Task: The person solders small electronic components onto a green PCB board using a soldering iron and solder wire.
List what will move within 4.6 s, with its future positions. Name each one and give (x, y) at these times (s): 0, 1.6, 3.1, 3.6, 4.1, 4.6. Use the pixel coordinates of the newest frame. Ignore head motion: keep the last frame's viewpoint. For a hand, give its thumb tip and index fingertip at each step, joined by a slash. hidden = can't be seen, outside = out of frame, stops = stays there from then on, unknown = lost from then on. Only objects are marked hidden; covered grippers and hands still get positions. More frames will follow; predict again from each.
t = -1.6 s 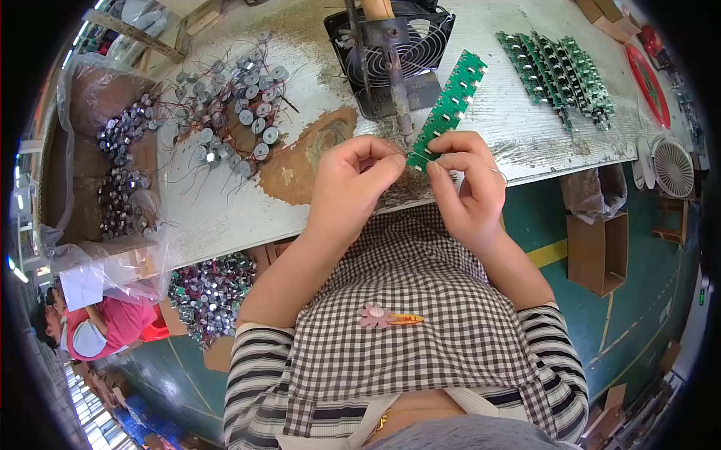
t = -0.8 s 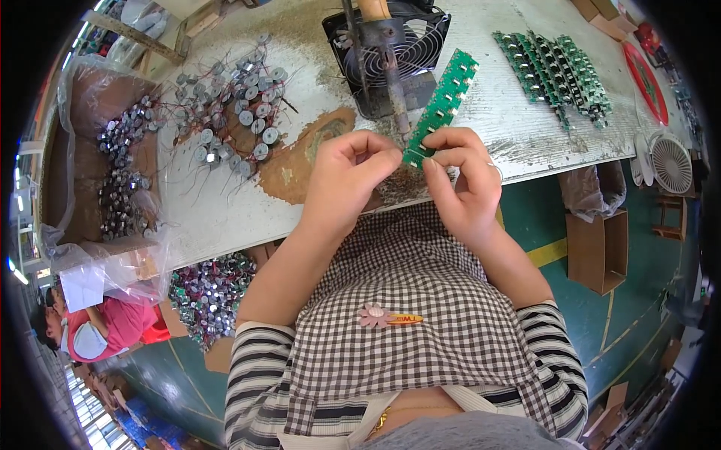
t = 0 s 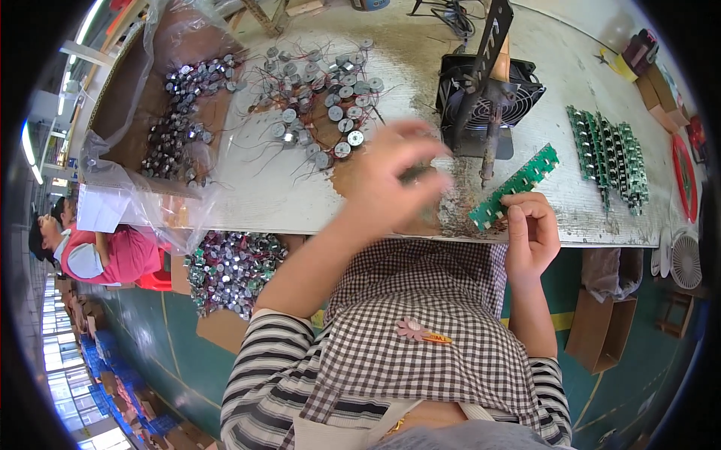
small round silver motor with wires: hidden hidden hidden (422, 238) (444, 199) (446, 203)
left hand: (444, 184)/(439, 158) (378, 180)/(384, 167) (392, 161)/(390, 158) (445, 196)/(445, 195) (465, 198)/(460, 196) (465, 201)/(460, 200)
right hand: (515, 210)/(514, 211) (490, 208)/(493, 208) (490, 207)/(496, 208) (490, 212)/(497, 215) stops

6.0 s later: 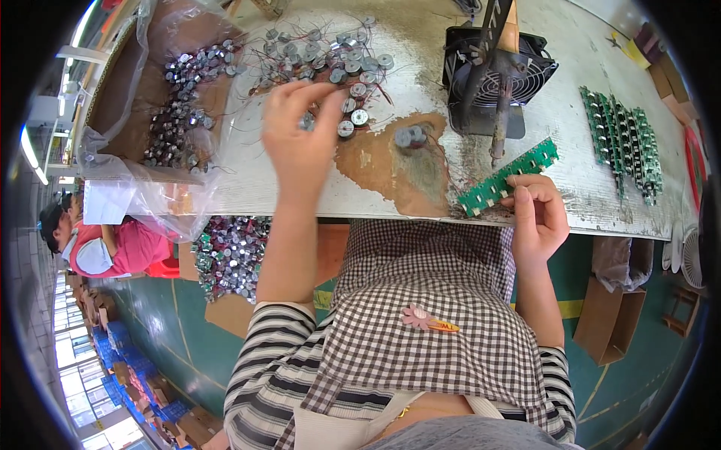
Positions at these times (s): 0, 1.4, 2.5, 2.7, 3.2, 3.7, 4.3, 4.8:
green circuit board strip: (509, 178) (506, 174) (502, 169) (508, 164) (511, 165) (505, 167) (503, 170) (495, 183)
small round silver motor with wires: (306, 121) (378, 170) hidden hidden hidden hidden hidden (421, 136)
left hand: (340, 101)/(329, 90) (380, 154)/(381, 143) (464, 184)/(458, 181) (474, 181)/(470, 179) (479, 177)/(473, 178) (479, 184)/(471, 182) (477, 184)/(471, 184) (354, 47)/(349, 33)
right hand: (520, 189)/(520, 192) (512, 188)/(515, 192) (496, 198)/(506, 199) (501, 193)/(511, 196) (501, 194)/(509, 196) (497, 194)/(505, 196) (494, 193)/(504, 193) (517, 185)/(519, 187)

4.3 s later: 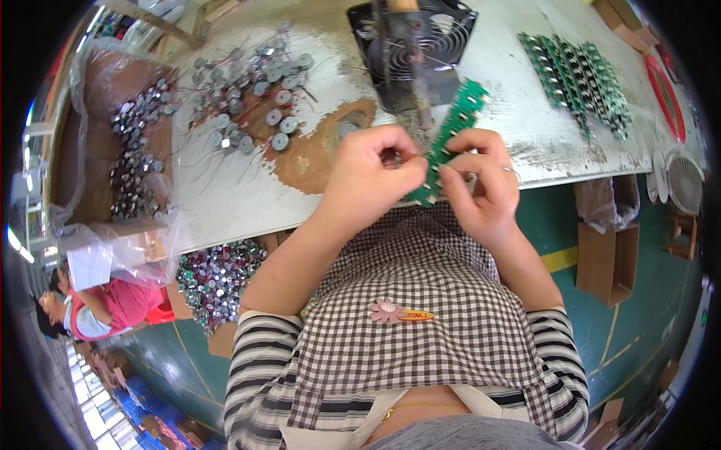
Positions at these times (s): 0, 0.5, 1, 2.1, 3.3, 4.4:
green circuit board strip: (447, 143) (444, 157) (447, 158) (443, 145) (441, 154) (447, 167)
small round silver motor with wires: hidden (255, 65) (199, 62) hidden hidden hidden
left hand: (423, 164)/(416, 165) (271, 58)/(263, 46) (207, 44)/(204, 45) (421, 142)/(419, 151) (423, 159)/(416, 161) (353, 88)/(344, 74)
right hand: (444, 169)/(453, 167) (468, 154)/(470, 156) (467, 155)/(469, 157) (447, 163)/(456, 158) (442, 167)/(450, 165) (481, 140)/(482, 144)

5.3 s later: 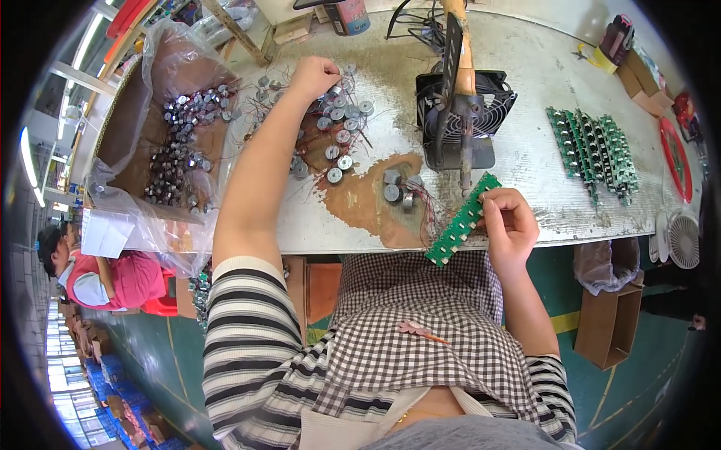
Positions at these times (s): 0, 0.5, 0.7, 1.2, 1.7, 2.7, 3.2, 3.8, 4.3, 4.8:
green circuit board strip: (464, 220) (464, 220) (459, 217) (457, 222) (462, 214) (461, 218) (464, 224) (456, 228) (456, 231) (451, 227)
thin solder wire: hidden hidden hidden (464, 224) (463, 206) (463, 205) hidden hidden hidden hidden
small round silver motor with wires: (335, 88) (266, 83) hidden hidden hidden hidden hidden (393, 175) stops
left hand: (338, 78)/(337, 74) (315, 84)/(318, 91) (391, 201)/(392, 207) (436, 210)/(434, 213) (450, 200)/(443, 203) (449, 200)/(446, 201) (456, 210)/(447, 209) (331, 101)/(324, 104) (305, 70)/(308, 71) (421, 206)/(431, 201)
right hand: (489, 202)/(491, 206) (484, 212)/(492, 216) (480, 214)/(484, 215) (470, 228)/(481, 226) (469, 214)/(477, 213) (470, 212)/(477, 213) (474, 217)/(482, 216) (484, 202)/(488, 203) (480, 202)/(484, 205) (477, 217)/(484, 216)

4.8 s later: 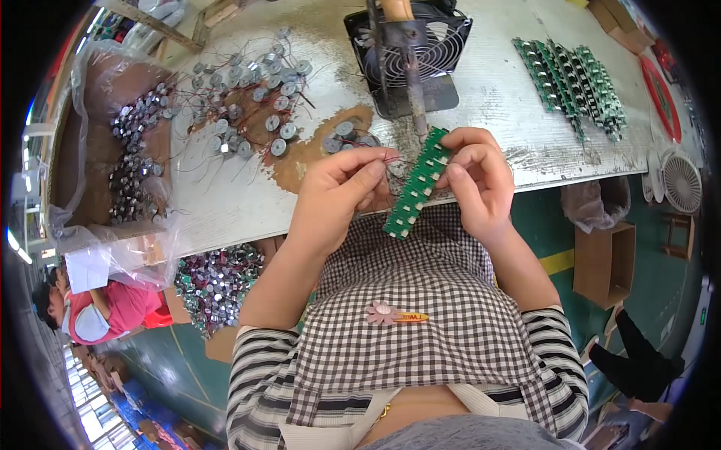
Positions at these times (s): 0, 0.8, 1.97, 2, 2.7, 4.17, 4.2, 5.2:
green circuit board strip: (418, 182) (421, 185) (414, 191) (415, 193) (432, 185) (426, 191) (423, 194) (410, 201)
thin solder wire: hidden (428, 157) hidden hidden hidden hidden hidden (433, 180)
small round silver motor with wires: hidden hidden (382, 169) (384, 171) (369, 192) hidden hidden hidden
left hand: (379, 163)/(391, 155) (415, 156)/(411, 156) (413, 157)/(408, 160) (412, 160)/(408, 162) (192, 84)/(190, 86) (334, 175)/(327, 151) (319, 176)/(320, 158) (403, 171)/(396, 169)
right hand: (447, 167)/(455, 165) (438, 166)/(446, 163) (437, 166)/(444, 165) (438, 167)/(445, 166) (457, 153)/(463, 155) (445, 167)/(452, 167) (439, 167)/(446, 168) (440, 181)/(448, 180)

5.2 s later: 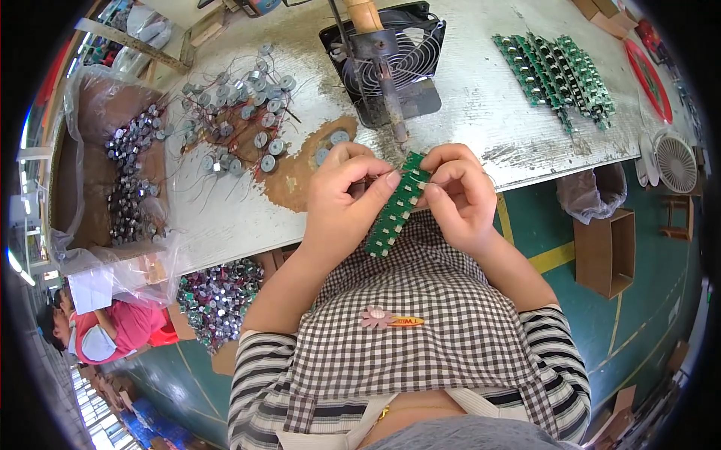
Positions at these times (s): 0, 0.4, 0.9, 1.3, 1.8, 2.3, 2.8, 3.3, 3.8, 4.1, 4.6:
thin solder wire: (419, 182) (417, 165) (414, 159) (417, 172) (413, 158) (413, 166) (411, 158) (412, 163) stops
left hand: (389, 176)/(382, 174) (401, 170)/(395, 173) (395, 155)/(390, 162) (392, 166)/(388, 170) (393, 158)/(389, 161) (394, 164)/(390, 169) (397, 167)/(390, 170) (390, 171)/(383, 171) (362, 147)/(372, 145) (385, 162)/(382, 163) (397, 166)/(393, 168)
right hand: (426, 183)/(433, 182) (427, 175)/(432, 172) (423, 166)/(429, 166) (422, 179)/(429, 176) (422, 166)/(429, 162) (419, 173)/(426, 171) (418, 165)/(426, 162) (418, 172)/(424, 170) (420, 178)/(427, 172) (416, 178)/(425, 174) (422, 173)/(425, 172)

